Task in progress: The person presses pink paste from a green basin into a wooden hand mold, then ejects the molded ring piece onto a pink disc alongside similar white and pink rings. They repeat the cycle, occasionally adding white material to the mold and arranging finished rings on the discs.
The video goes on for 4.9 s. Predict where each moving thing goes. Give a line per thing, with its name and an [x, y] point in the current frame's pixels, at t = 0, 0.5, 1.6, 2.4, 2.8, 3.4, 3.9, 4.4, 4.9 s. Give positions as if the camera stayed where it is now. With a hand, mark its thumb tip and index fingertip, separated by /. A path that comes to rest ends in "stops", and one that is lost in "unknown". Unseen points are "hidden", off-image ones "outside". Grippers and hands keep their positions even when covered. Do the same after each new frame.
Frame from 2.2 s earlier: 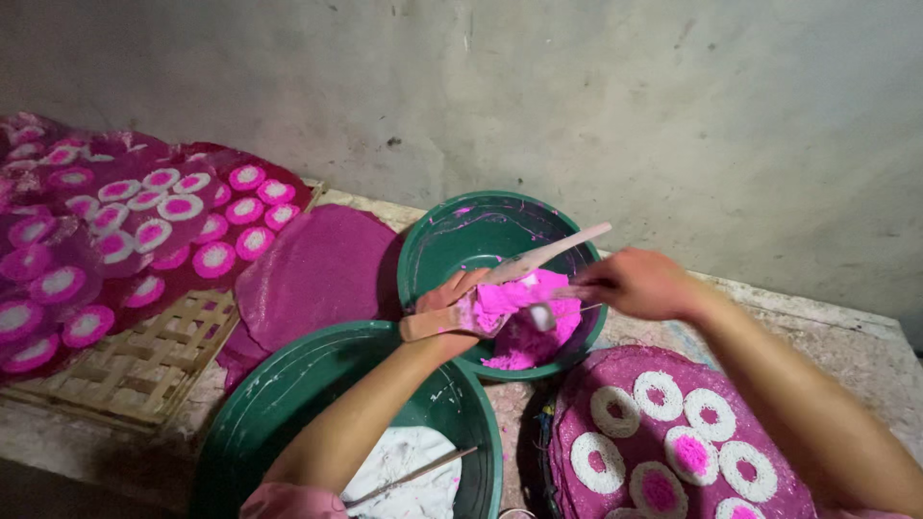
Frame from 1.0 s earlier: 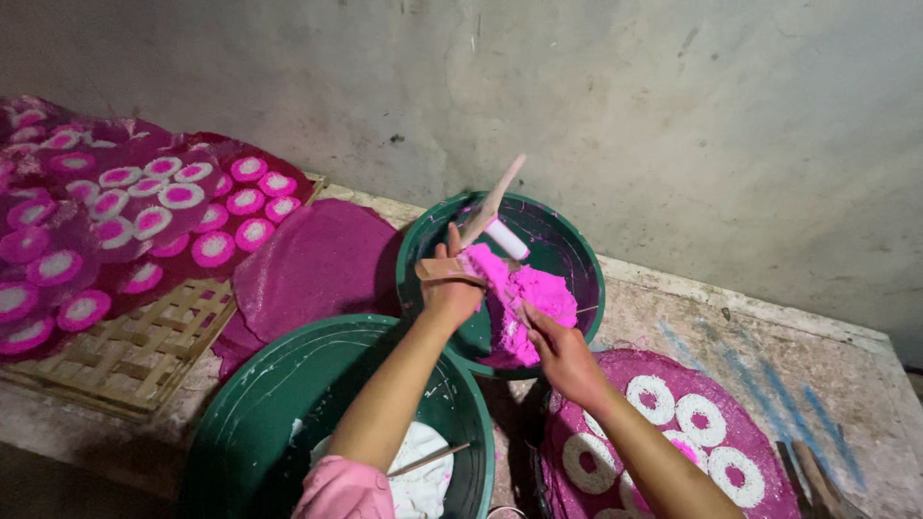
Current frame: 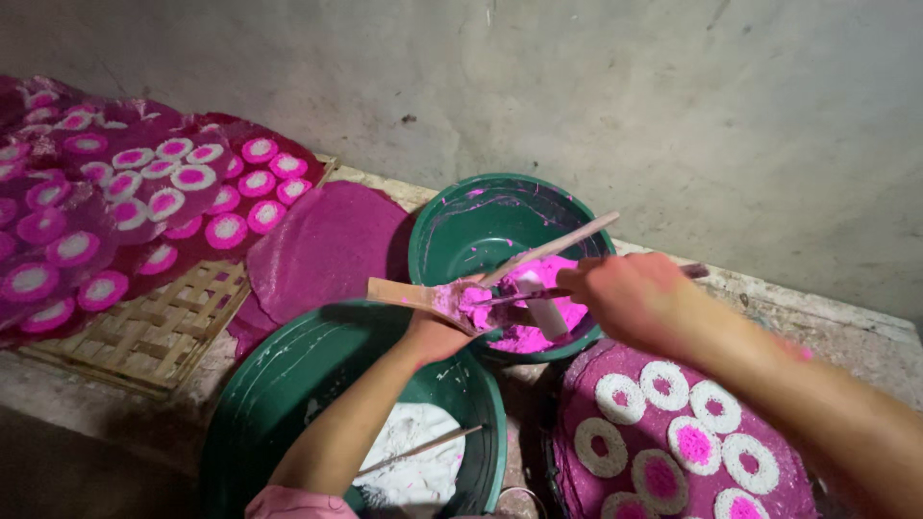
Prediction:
wooden hand press with pink paste: [469, 298] [457, 298] [455, 253] [379, 262] [456, 289] outside [706, 496] outside outside
flat spatula with pink paste: [541, 294] [524, 307] [501, 299] hidden hidden [569, 299] stops
pink mesh disc with molded rings: [678, 440] [678, 440] [678, 440] [678, 440] [678, 440] [678, 440] [678, 440] [680, 478] [684, 467]
round turntable stacked with pink mesh: [674, 448] [674, 448] [674, 448] [674, 448] [674, 448] [674, 448] [674, 448] [678, 483] [684, 473]
left hand: [499, 313]/[500, 280] [476, 310]/[470, 284] [461, 264]/[451, 235] [411, 274]/[386, 249] [468, 330]/[471, 317] outside/[613, 499] outside/[698, 468] [571, 362]/[562, 346] [552, 464]/[535, 438]
right hand: [593, 292]/[564, 281] [591, 322]/[560, 301] [514, 315]/[505, 285] [563, 274]/[569, 281] [497, 305]/[485, 260] outside outside/[748, 474] outside outside

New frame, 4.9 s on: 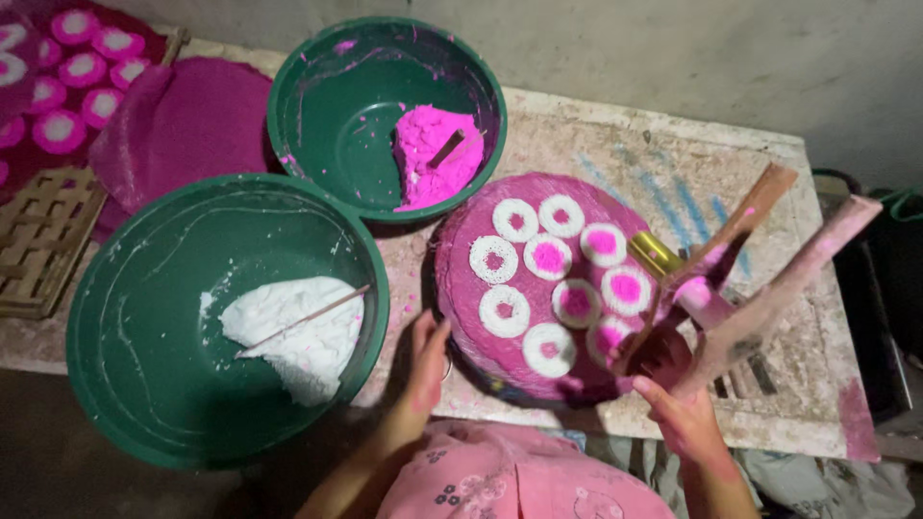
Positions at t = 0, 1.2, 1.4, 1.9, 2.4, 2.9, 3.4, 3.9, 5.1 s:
wooden hand press with pink paste: [714, 310] [549, 271] [531, 258] [521, 264] [573, 304] [584, 315] [652, 327] [631, 322] [578, 291]
left hand: [450, 311]/[439, 294] [446, 201]/[470, 189] [430, 182]/[450, 182] [420, 188]/[442, 190] [475, 227]/[494, 231] [468, 225]/[508, 225] [560, 231]/[576, 242] [538, 212]/[582, 226] [480, 330]/[419, 283]
right hand: [634, 385]/[649, 327] [609, 297]/[585, 342] [573, 292]/[573, 334] [558, 297]/[552, 315] [616, 342]/[613, 372] [627, 341]/[603, 379] [679, 364]/[675, 397] [671, 364]/[637, 388] [629, 327]/[587, 345]

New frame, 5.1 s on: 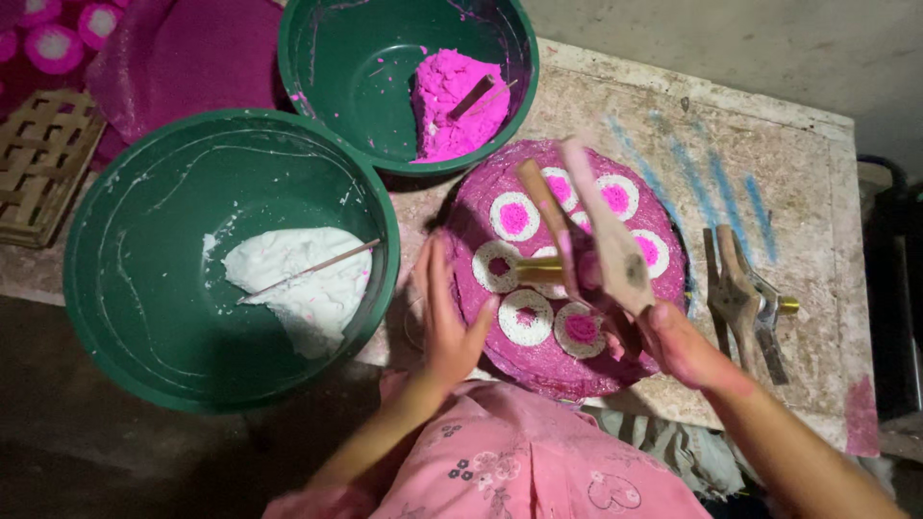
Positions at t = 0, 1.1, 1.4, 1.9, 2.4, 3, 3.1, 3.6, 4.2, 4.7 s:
wooden hand press with pink paste: [603, 264] [537, 254] [571, 282] [566, 279] [772, 346] [704, 347] [717, 348] stops
pink mesh disc with molded rings: [562, 267] [565, 267] [565, 267] [565, 267] [565, 267] [565, 267] [565, 267] [563, 270] [554, 270] [623, 259]
left hand: [493, 296]/[433, 241] [414, 166]/[451, 185] [464, 199]/[490, 220] [457, 184]/[498, 207] [460, 279]/[456, 249] [467, 265]/[464, 224] [470, 265]/[471, 223] [461, 279]/[468, 252] [468, 283]/[472, 241] [583, 198]/[604, 156]
right hand: [649, 305]/[600, 321] [570, 270]/[559, 292] [610, 304]/[616, 334] [596, 299]/[593, 319] [753, 386]/[734, 402] [700, 366]/[742, 351] [704, 326]/[729, 308] [677, 263]/[684, 261] [682, 250]/[686, 249] [774, 219]/[772, 217]

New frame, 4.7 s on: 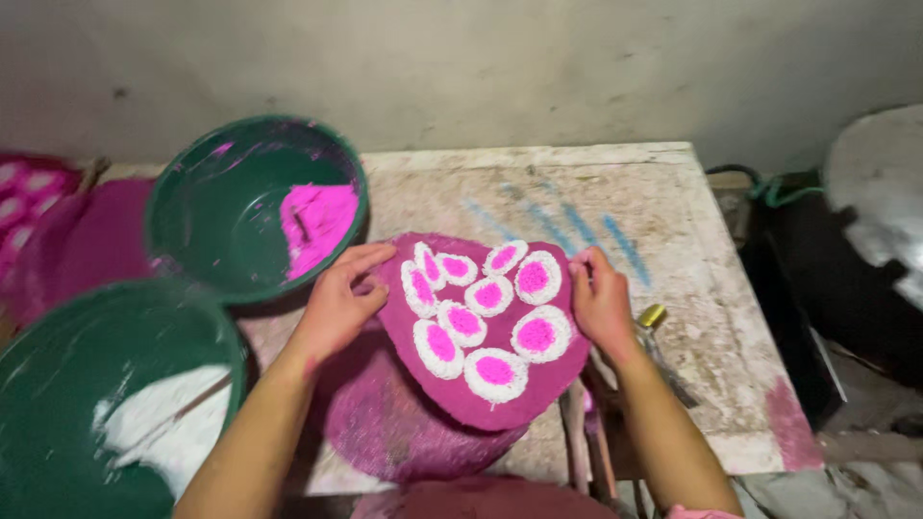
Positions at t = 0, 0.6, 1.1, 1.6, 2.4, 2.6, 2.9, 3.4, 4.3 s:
wooden hand press with white paste: [656, 353] [656, 353] [656, 353] [656, 353] [656, 353] [656, 353] [656, 353] [630, 348] [466, 346]
pink mesh disc with molded rings: [483, 324] [648, 192] [633, 208] stops
thin white guide ring: [315, 432] [315, 432] [315, 432] [315, 432] [315, 432] [315, 432] [319, 432] [353, 386] [383, 377]
left hand: [387, 288]/[395, 249] [602, 133]/[618, 99] [503, 225]/[510, 196] [330, 402]/[287, 386] [350, 384]/[354, 371] [337, 441]/[326, 412] [331, 465]/[327, 445] [351, 423]/[350, 416] [279, 281]/[337, 255]
right hand: [573, 260]/[574, 258] [773, 113]/[778, 113] [626, 285]/[638, 252] [568, 345]/[555, 351] [524, 412]/[519, 390] [613, 391]/[603, 385] [651, 421]/[667, 422] [638, 377]/[688, 334] [495, 357]/[489, 395]

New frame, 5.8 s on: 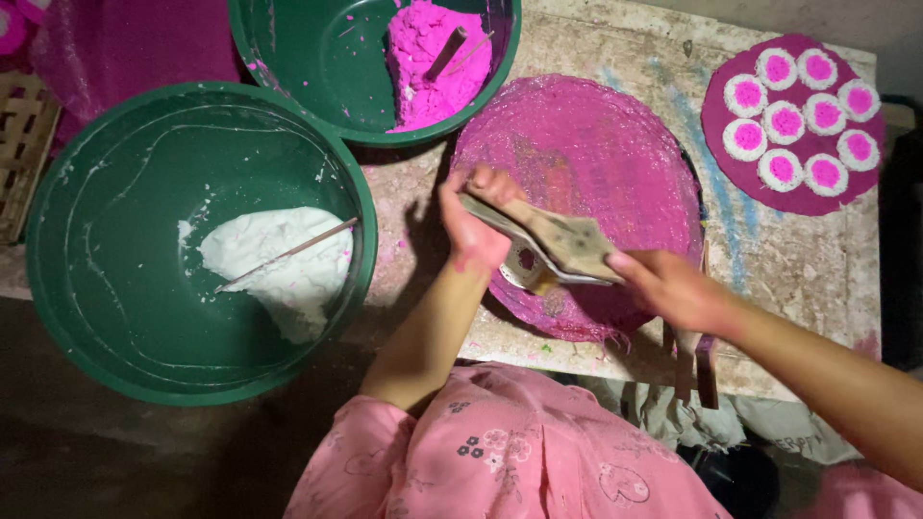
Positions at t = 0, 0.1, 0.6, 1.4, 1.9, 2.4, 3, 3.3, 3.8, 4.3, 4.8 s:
wooden hand press with white paste: [565, 248] [601, 249] [754, 277] [590, 253] [668, 227] [415, 343] [249, 336] [218, 279] [156, 280] [133, 303] [119, 313]
flat spatula with white paste: [291, 252] [291, 252] [291, 252] [291, 252] [291, 252] [291, 252] [291, 252] [285, 253] [275, 254] stops
thin white guide ring: [528, 264] [528, 264] [526, 258] [526, 256] [513, 190] [496, 189] [475, 188] stops
left hand: [453, 161]/[486, 176] [489, 180]/[527, 180] [492, 290]/[516, 266] [532, 296]/[519, 212] [548, 245]/[533, 142] [406, 371]/[418, 308] [220, 378]/[238, 299] [164, 313]/[224, 289] [203, 287]/[183, 270] [180, 292]/[152, 289] [164, 298]/[127, 287]
right hand: [612, 257]/[622, 287] [660, 260]/[665, 302] [779, 342]/[696, 326] [619, 290]/[601, 320] [672, 286]/[620, 287] [489, 330]/[457, 260] [419, 291]/[402, 268] [403, 203]/[371, 173] [336, 240]/[314, 210] [330, 239]/[300, 236] [327, 241]/[297, 251]

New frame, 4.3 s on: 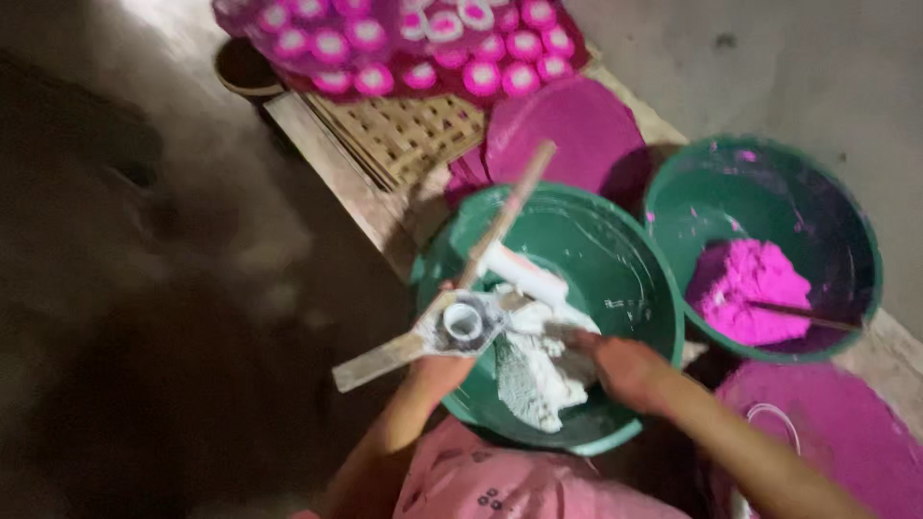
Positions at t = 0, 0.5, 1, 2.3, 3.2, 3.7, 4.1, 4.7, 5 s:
wooden hand press with white paste: [469, 310] [460, 311] [479, 313] [534, 320] [502, 285] [526, 280] [479, 233] [566, 374] [550, 437]
flat spatula with white paste: [565, 334] [556, 335] [590, 444] [561, 347] [584, 274] [587, 293] [574, 385] hidden hidden
left hand: [493, 324]/[482, 309] [487, 322]/[473, 296] [501, 328]/[486, 304] [545, 352]/[547, 305] [507, 295]/[498, 261] [537, 293]/[520, 229] [501, 267]/[503, 246] [526, 366]/[554, 352] [547, 374]/[576, 379]
right hand: [596, 360]/[567, 336] [586, 357]/[548, 341] [634, 458]/[604, 439] [601, 373]/[590, 353] [636, 351]/[619, 300] [607, 344]/[603, 318] [595, 405]/[582, 375] [666, 412]/[649, 318] [612, 471]/[586, 412]

